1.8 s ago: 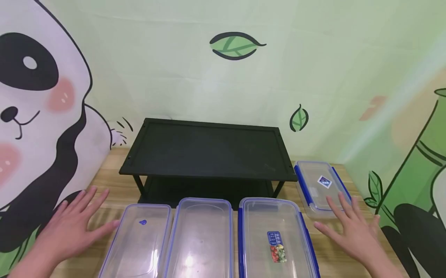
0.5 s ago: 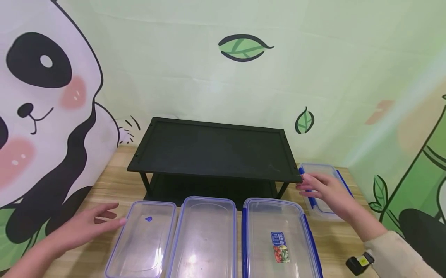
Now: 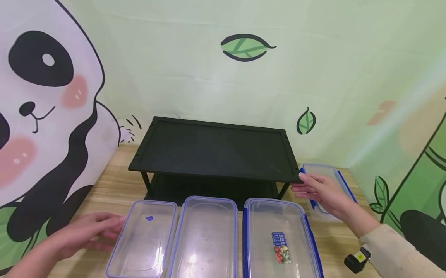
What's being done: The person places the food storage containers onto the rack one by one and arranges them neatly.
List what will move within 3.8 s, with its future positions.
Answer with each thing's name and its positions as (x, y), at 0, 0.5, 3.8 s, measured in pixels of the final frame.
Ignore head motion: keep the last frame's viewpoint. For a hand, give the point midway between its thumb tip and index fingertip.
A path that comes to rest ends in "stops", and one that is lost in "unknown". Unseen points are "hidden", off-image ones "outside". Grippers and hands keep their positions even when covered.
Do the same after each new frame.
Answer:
small clear container with blue valve on lid: (144, 239) (144, 239) (139, 180)
left hand: (129, 213) (131, 222) (126, 165)

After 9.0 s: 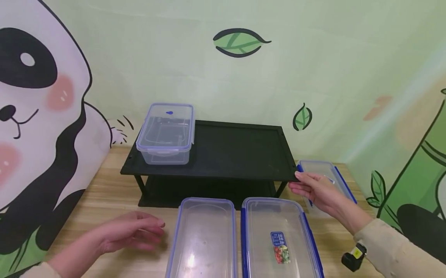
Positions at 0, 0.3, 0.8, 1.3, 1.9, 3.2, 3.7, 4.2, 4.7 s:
large clear container with plain light-blue-rimmed lid: (203, 244) (203, 244) (203, 244) (205, 245) (206, 248) (194, 246) (196, 237) (217, 212) (242, 178)
left hand: (165, 218) (173, 223) (179, 227) (181, 231) (180, 234) (168, 228) (170, 216) (184, 187) (210, 157)

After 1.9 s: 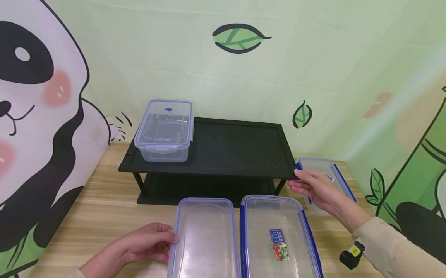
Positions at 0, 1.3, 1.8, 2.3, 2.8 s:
large clear container with plain light-blue-rimmed lid: (205, 246) (193, 243) (195, 235) (216, 210) (241, 176)
left hand: (179, 232) (167, 226) (169, 214) (183, 185) (209, 155)

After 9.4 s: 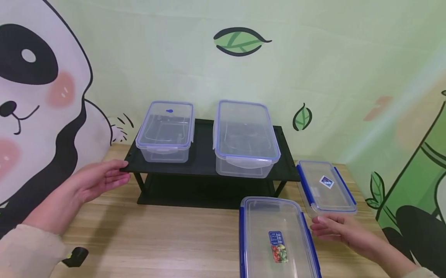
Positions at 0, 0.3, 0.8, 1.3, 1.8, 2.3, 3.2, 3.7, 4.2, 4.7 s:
large clear container with dark blue clips and fruit label: (277, 246) (277, 246) (277, 246) (278, 246) (274, 246) (270, 247) (262, 246) (252, 240) (234, 227) (219, 219)
right hand: (306, 213) (302, 222) (300, 231) (296, 235) (292, 235) (289, 234) (283, 231) (271, 227) (256, 214) (243, 205)

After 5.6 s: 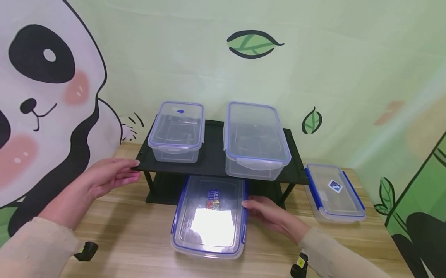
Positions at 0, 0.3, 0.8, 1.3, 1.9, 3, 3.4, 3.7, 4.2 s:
large clear container with dark blue clips and fruit label: (211, 210) (205, 206) (197, 199) (195, 196) (193, 195) (193, 195) (192, 195) (192, 193) (191, 189)
right hand: (237, 197) (231, 194) (224, 187) (222, 184) (222, 181) (217, 208) (212, 211) (212, 208) (212, 199)

